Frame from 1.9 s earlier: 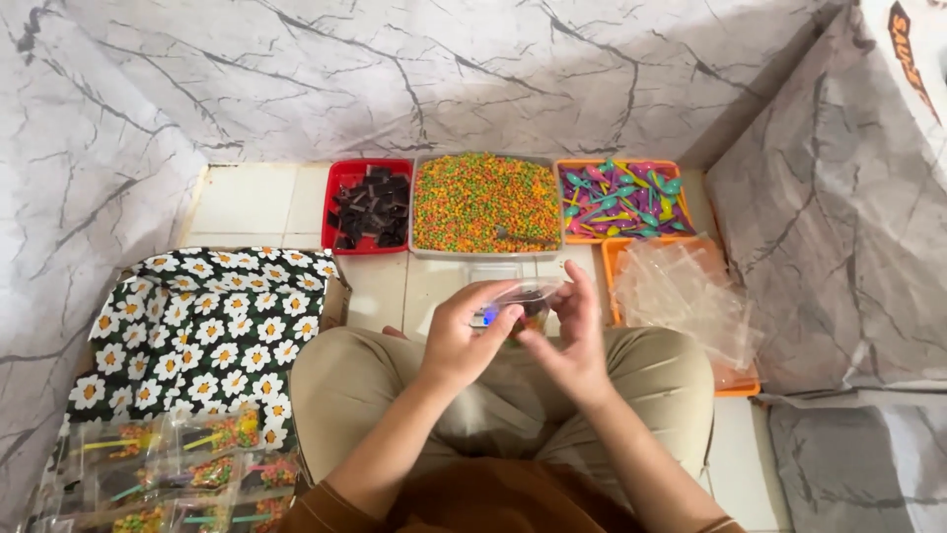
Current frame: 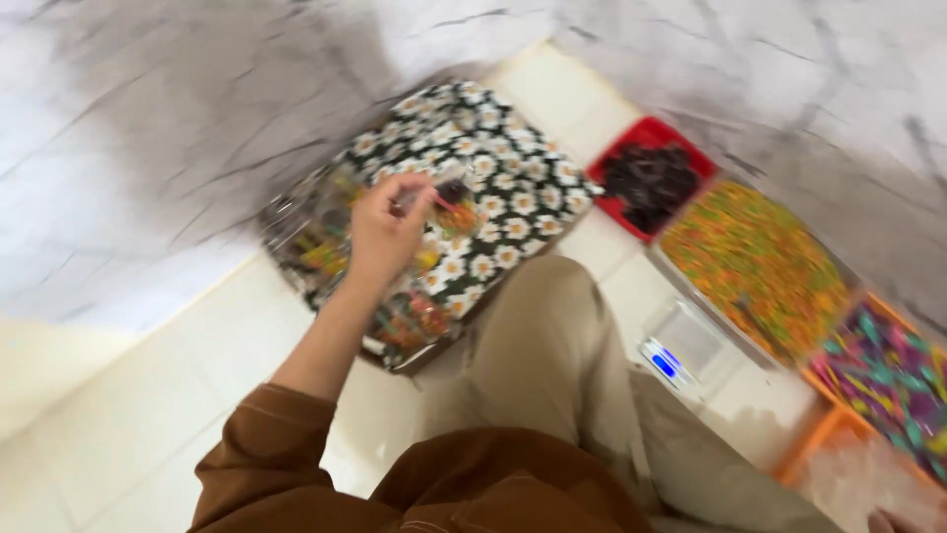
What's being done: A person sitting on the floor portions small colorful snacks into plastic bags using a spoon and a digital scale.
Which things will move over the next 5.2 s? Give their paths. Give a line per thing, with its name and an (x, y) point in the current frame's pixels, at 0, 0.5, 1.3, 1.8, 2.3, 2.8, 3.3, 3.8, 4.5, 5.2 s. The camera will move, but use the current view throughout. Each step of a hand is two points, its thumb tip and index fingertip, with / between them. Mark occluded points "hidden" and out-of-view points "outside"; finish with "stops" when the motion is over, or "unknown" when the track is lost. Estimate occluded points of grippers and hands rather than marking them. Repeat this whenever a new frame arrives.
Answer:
clear snack bag with pink spoon: (453, 204) (303, 243) hidden hidden hidden hidden hidden hidden hidden hidden
clear snack bag with teal spoon: hidden hidden hidden hidden hidden hidden outside outside outside (871, 473)
left hand: (431, 199)/(428, 188) (272, 227)/(273, 226) (628, 240)/(635, 221) (650, 310)/(648, 306) (610, 288)/(607, 281) (622, 290)/(616, 282) (786, 432)/(813, 423) outside outside/(921, 497) (850, 501)/(920, 469)

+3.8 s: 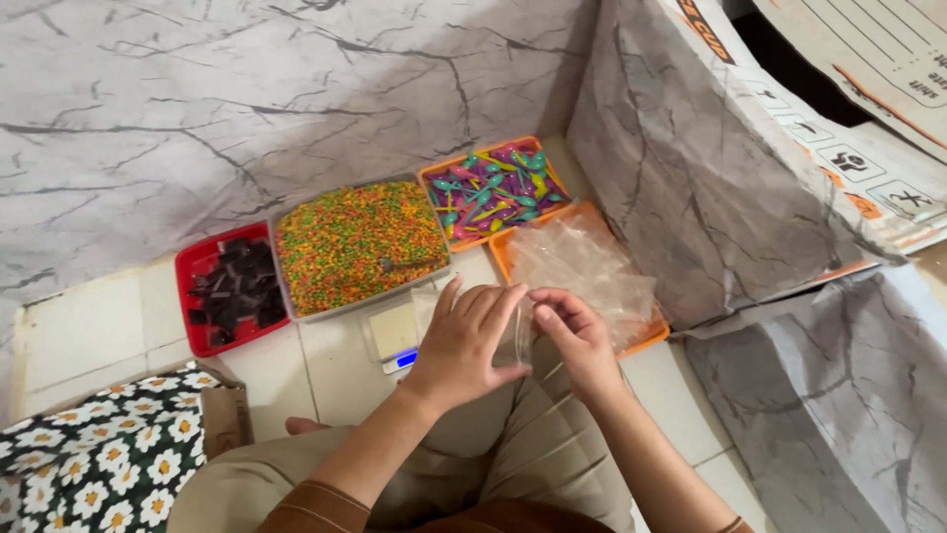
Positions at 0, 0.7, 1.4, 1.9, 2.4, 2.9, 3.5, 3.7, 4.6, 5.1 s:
clear snack bag with teal spoon: (513, 333) (460, 375) (446, 321) (413, 215) (423, 200) (423, 212) (401, 348) (382, 361) (313, 296) (313, 291)
metal scooping spoon: (405, 265) (405, 265) (405, 265) (405, 265) (405, 265) (405, 265) (405, 265) (405, 265) (399, 274) (377, 268)
small teal plastic spoon: hidden hidden hidden hidden hidden (454, 188) (402, 354) (379, 375) hidden hidden
left hand: (524, 371)/(523, 284) (467, 405)/(433, 334) (463, 344)/(450, 291) (436, 220)/(408, 195) (446, 212)/(414, 179) (454, 230)/(414, 190) (423, 366)/(396, 306) (404, 385)/(384, 326) (340, 300)/(295, 280) (337, 292)/(295, 275)
right hand: (540, 309)/(534, 296) (481, 391)/(475, 358) (463, 328)/(458, 318) (490, 215)/(489, 214) (470, 197)/(467, 196) (470, 182)/(479, 162) (404, 343)/(398, 330) (389, 368)/(386, 353) (413, 279)/(421, 269) (399, 255)/(391, 259)

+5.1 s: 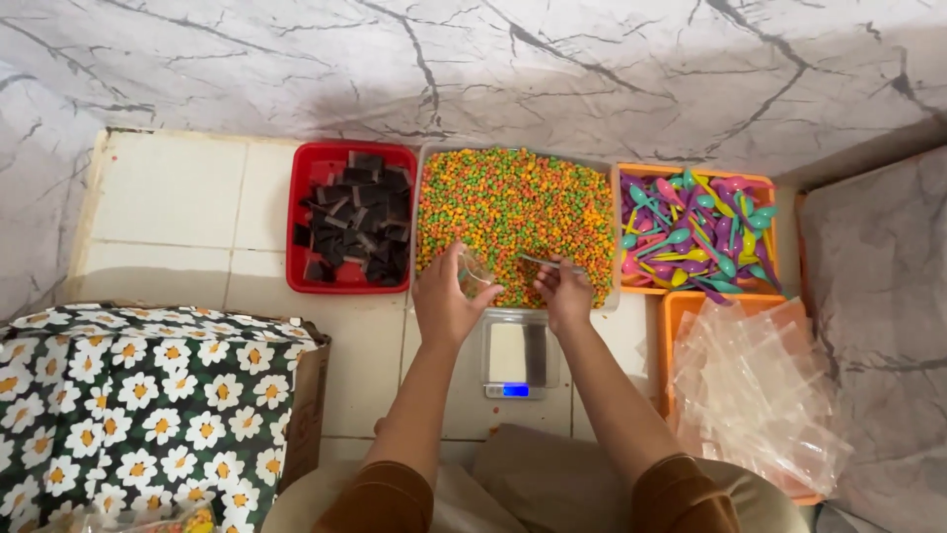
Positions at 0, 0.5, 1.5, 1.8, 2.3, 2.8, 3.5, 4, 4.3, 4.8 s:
clear snack bag with teal spoon: (473, 274) (484, 271) (481, 265) (483, 262) (493, 269) (499, 271) (466, 259) (487, 262) (494, 262) (483, 260)
metal scooping spoon: (536, 261) (554, 251) (583, 271) (546, 281) (563, 253) (548, 253) (538, 285) (571, 249) (555, 242) (567, 259)
left hand: (502, 289)/(460, 244) (513, 290)/(475, 246) (515, 275)/(466, 235) (518, 279)/(462, 233) (522, 294)/(482, 241) (524, 300)/(488, 240) (511, 269)/(447, 232) (522, 279)/(475, 232) (527, 283)/(482, 232) (529, 279)/(474, 232)
right hand: (570, 260)/(555, 256) (604, 245)/(585, 246) (616, 259)/(604, 269) (583, 277)/(565, 275) (624, 246)/(601, 249) (580, 231)/(567, 244) (577, 284)/(560, 282) (630, 242)/(606, 246) (609, 218)/(587, 230) (593, 260)/(590, 265)

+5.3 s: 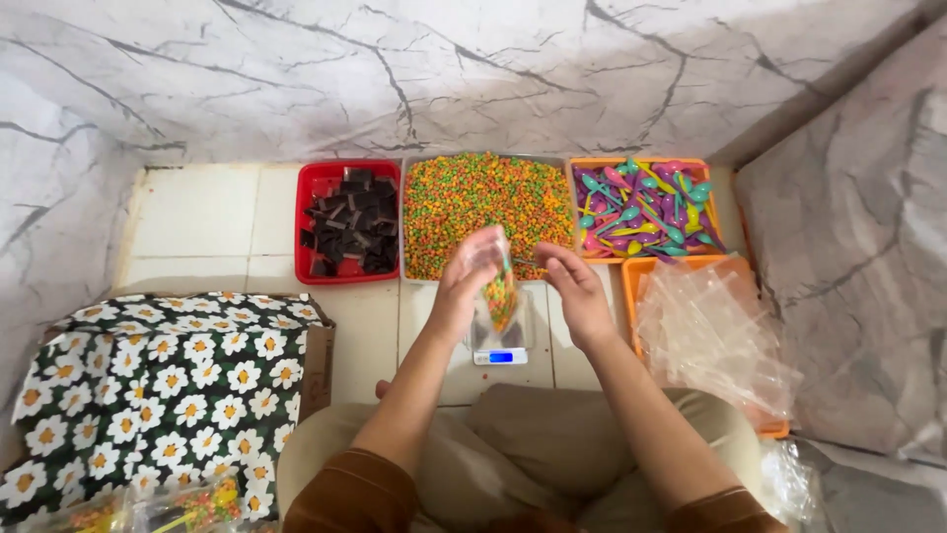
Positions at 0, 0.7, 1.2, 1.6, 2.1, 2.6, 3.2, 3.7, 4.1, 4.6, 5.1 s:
clear snack bag with teal spoon: (499, 289) (521, 386) (481, 321) (486, 323) (486, 323) (486, 323) (487, 318) (507, 324) (484, 308) (444, 267) (440, 255)
left hand: (499, 268)/(501, 230) (538, 402)/(524, 364) (450, 311)/(445, 306) (457, 300)/(439, 288) (418, 341)/(417, 337) (431, 336)/(426, 336) (454, 316)/(444, 314) (491, 316)/(486, 317) (446, 289)/(439, 273) (372, 248)/(369, 226) (376, 215)/(377, 199)
right hand: (551, 261)/(543, 243) (538, 357)/(541, 348) (641, 317)/(645, 310) (624, 311)/(628, 303) (637, 323)/(638, 317) (621, 333)/(622, 330) (585, 329)/(604, 343) (505, 354)/(530, 303) (460, 323)/(484, 288) (419, 276)/(444, 255) (414, 263)/(436, 236)

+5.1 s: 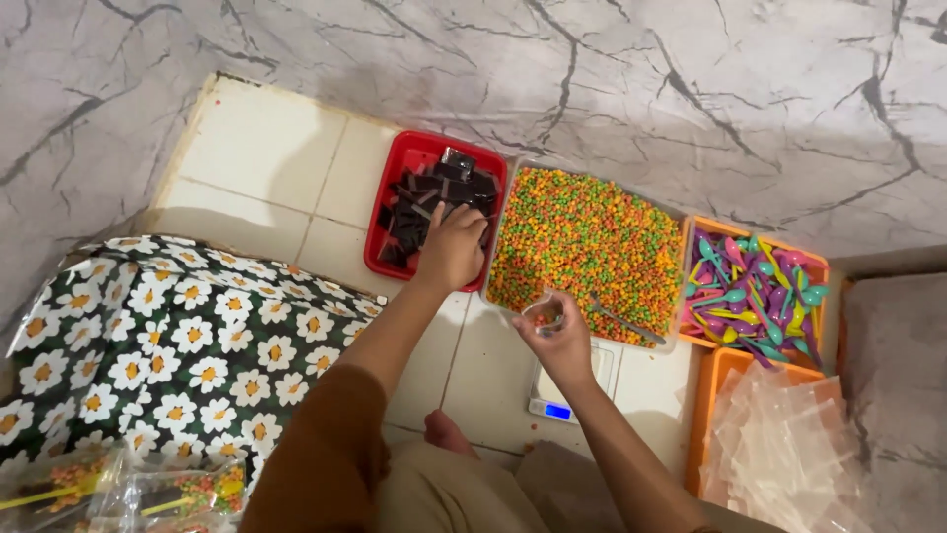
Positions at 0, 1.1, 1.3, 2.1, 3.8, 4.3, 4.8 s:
clear snack bag with teal spoon: (543, 317) (576, 473) outside outside outside outside outside
dark chocolate piece: (465, 216) (569, 488) outside outside outside outside hidden
left hand: (476, 241)/(482, 222) outside/(591, 498) outside outside outside outside outside
right hand: (511, 317)/(542, 291) (551, 504)/(598, 458) outside/(631, 522) outside outside unknown

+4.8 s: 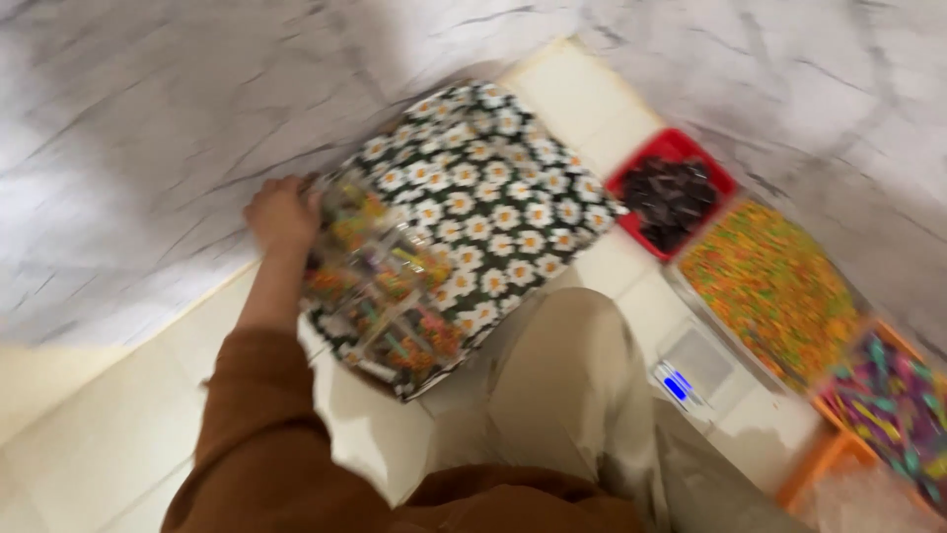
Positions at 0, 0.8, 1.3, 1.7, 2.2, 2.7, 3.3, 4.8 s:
left hand: (317, 198)/(304, 191) (688, 385)/(691, 371) (650, 353)/(647, 340) (655, 344)/(654, 331) (837, 481)/(882, 469) outside (786, 512)/(867, 500) (940, 424)/outside

